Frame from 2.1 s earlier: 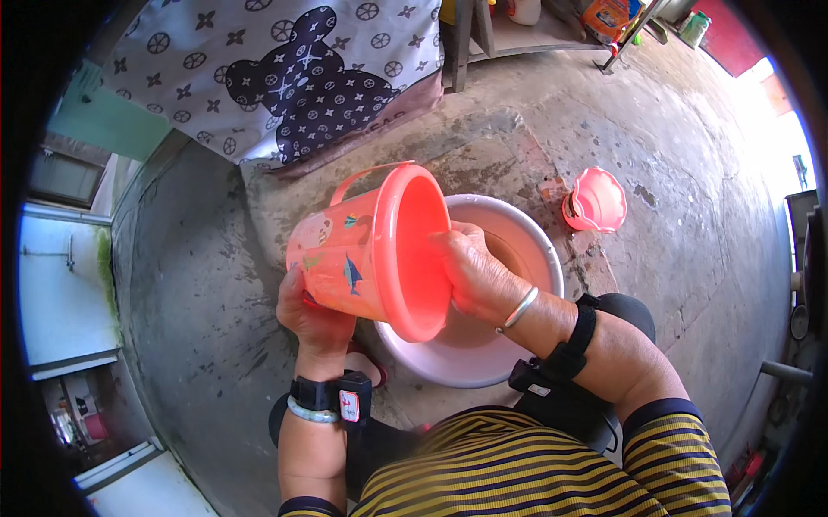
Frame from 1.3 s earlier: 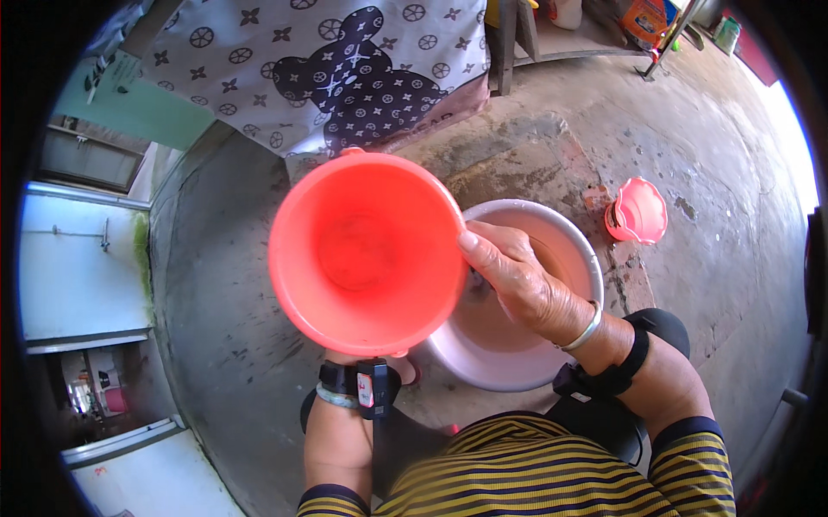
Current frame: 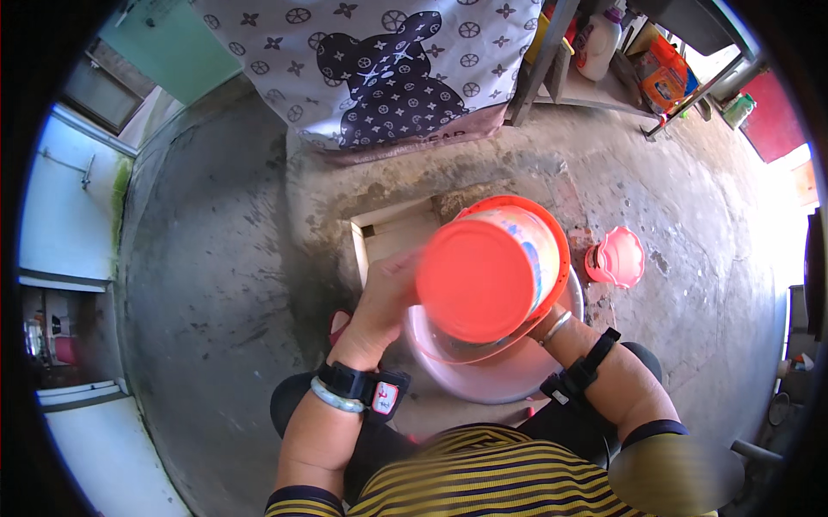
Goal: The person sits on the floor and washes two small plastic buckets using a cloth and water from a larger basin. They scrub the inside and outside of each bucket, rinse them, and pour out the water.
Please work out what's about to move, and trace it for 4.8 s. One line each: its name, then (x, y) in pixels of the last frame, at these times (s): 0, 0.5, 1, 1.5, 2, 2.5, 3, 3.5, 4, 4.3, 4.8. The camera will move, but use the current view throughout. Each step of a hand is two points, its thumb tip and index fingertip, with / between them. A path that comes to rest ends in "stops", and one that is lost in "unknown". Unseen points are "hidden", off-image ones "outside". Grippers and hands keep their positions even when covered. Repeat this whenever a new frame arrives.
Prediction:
small orange-pink cartoon bucket with handle: (494, 269) (474, 222) (420, 209) (440, 208) (508, 321) (483, 300) (504, 315) (443, 264) (331, 211) (341, 212) (331, 215)
blue-grey cloth: hidden (498, 305) (483, 274) (467, 315) (595, 242) (633, 238) (632, 230) (531, 246) (438, 312) hidden hidden
left hand: (428, 258)/(441, 245) (401, 242)/(420, 227) (365, 230)/(384, 213) (405, 232)/(418, 217) (495, 296)/(493, 299) (466, 286)/(466, 287) (487, 278)/(485, 283) (392, 257)/(406, 247) (282, 236)/(302, 218) (280, 236)/(304, 217) (275, 242)/(298, 223)

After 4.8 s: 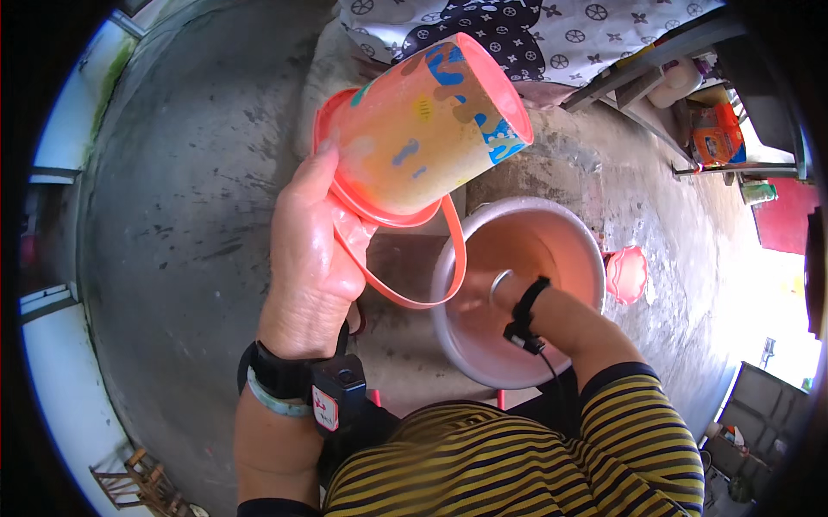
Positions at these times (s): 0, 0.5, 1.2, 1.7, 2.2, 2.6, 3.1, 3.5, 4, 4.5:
small orange-pink cartoon bucket with handle: (420, 129) (441, 139) (424, 143) (434, 149) (442, 145) (468, 153) (460, 169) (459, 169) (451, 171) (413, 145)
blue-grey cloth: hidden hidden hidden hidden (457, 312) (466, 335) hidden hidden hidden hidden
left hand: (329, 139)/(362, 123) (348, 143)/(380, 128) (333, 149)/(363, 137) (346, 151)/(375, 139) (357, 142)/(387, 130) (384, 139)/(413, 130) (384, 151)/(411, 141) (380, 158)/(409, 143) (367, 167)/(399, 151) (330, 155)/(360, 137)
right hand: (449, 287)/(447, 283) (485, 282)/(491, 274) (461, 304)/(466, 299) (465, 313)/(473, 312) (448, 293)/(445, 307) (452, 323)/(463, 325) (474, 347)/(478, 349) (474, 343)/(480, 343) (472, 338)/(477, 340) (594, 285)/(600, 264)

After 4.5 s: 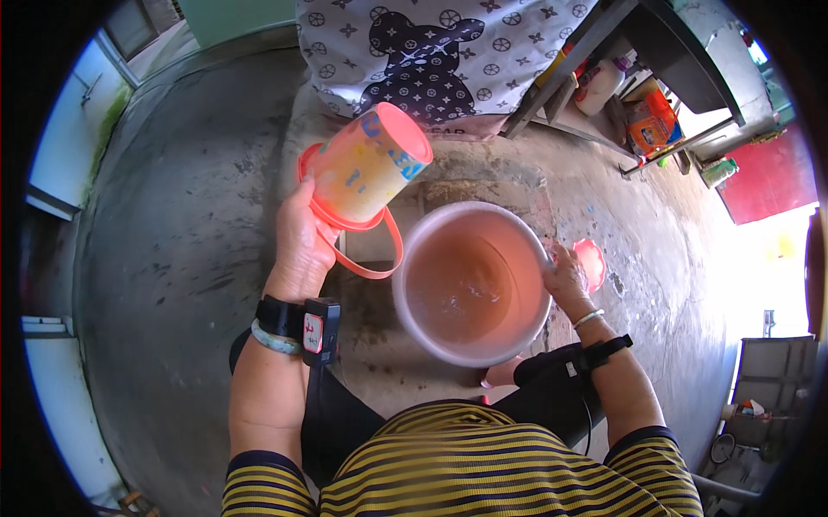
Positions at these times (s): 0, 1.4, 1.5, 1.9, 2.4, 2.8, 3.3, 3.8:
small orange-pink cartoon bucket with handle: (365, 165) (586, 196) (586, 196) (583, 200) (570, 201) (560, 198) (549, 196) (547, 197)
large pale pink bucket: (472, 283) (456, 280) (456, 281) (443, 312) (422, 331) (420, 326) (417, 325) (415, 318)
left hand: (309, 174)/(329, 164) (437, 365)/(438, 361) (443, 368)/(443, 366) (442, 389)/(446, 384) (430, 377)/(435, 372) (428, 345)/(431, 339) (418, 327)/(424, 325) (413, 292)/(414, 284)
right hand: (542, 270)/(545, 252) (600, 222)/(606, 217) (600, 220)/(606, 215) (595, 221)/(601, 215) (584, 221)/(592, 213) (574, 218)/(583, 208) (564, 214)/(573, 206) (562, 215)/(570, 206)

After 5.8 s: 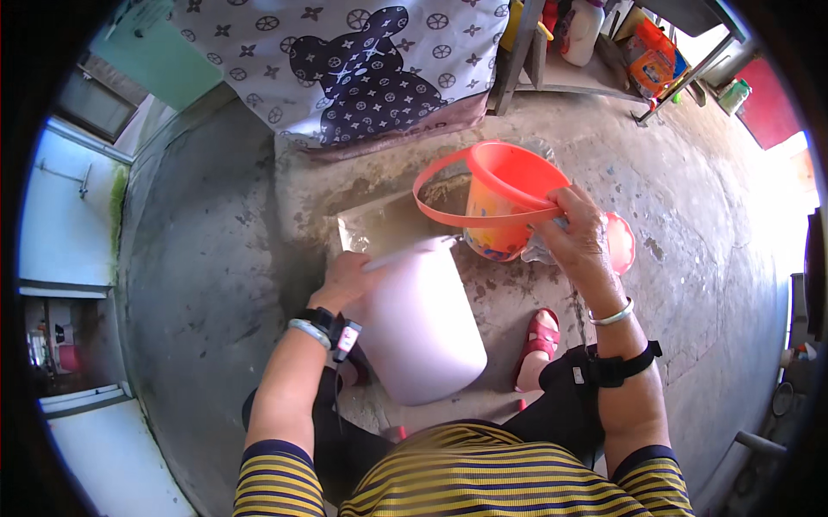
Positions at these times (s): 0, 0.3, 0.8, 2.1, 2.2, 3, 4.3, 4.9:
small orange-pink cartoon bucket with handle: (510, 200) (507, 191) (510, 161) (603, 152) (599, 154) (391, 241) (334, 233) (335, 229)
large pale pink bucket: (414, 321) (410, 298) (436, 307) (481, 215) stops
small pink scalloped-rim bucket: (617, 243) (617, 243) (617, 243) (617, 243) (617, 243) (617, 243) (617, 243) (599, 245)
blue-grey cloth: (541, 248) (537, 238) (535, 217) (640, 213) (637, 212) hidden (610, 313) hidden
left hand: (388, 269)/(373, 272) (362, 249)/(355, 260) (336, 231)/(351, 238) (477, 302)/(483, 280) (477, 304)/(483, 279) (295, 268)/(323, 246) (277, 241)/(292, 225) (275, 232)/(291, 217)
right hand: (538, 217)/(545, 202) (542, 210)/(547, 193) (547, 187)/(550, 176) (627, 193)/(636, 181) (623, 195)/(631, 182) (418, 309)/(418, 287) (618, 292)/(623, 276) (608, 272)/(612, 265)

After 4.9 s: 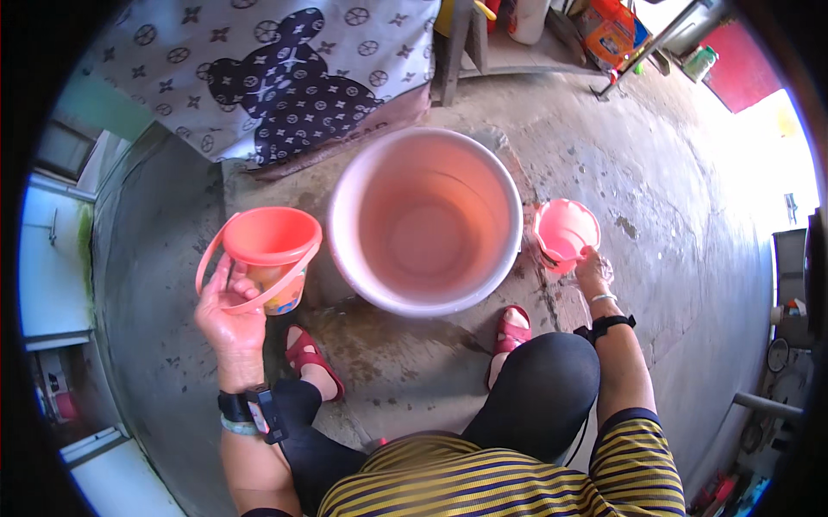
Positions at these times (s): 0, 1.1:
small orange-pink cartoon bucket with handle: (273, 257) (235, 274)
small pink scalloped-rim bucket: (565, 234) (290, 336)
left hand: (213, 270)/(228, 251) (250, 284)/(264, 276)
right hand: (579, 260)/(583, 252) (391, 355)/(385, 329)

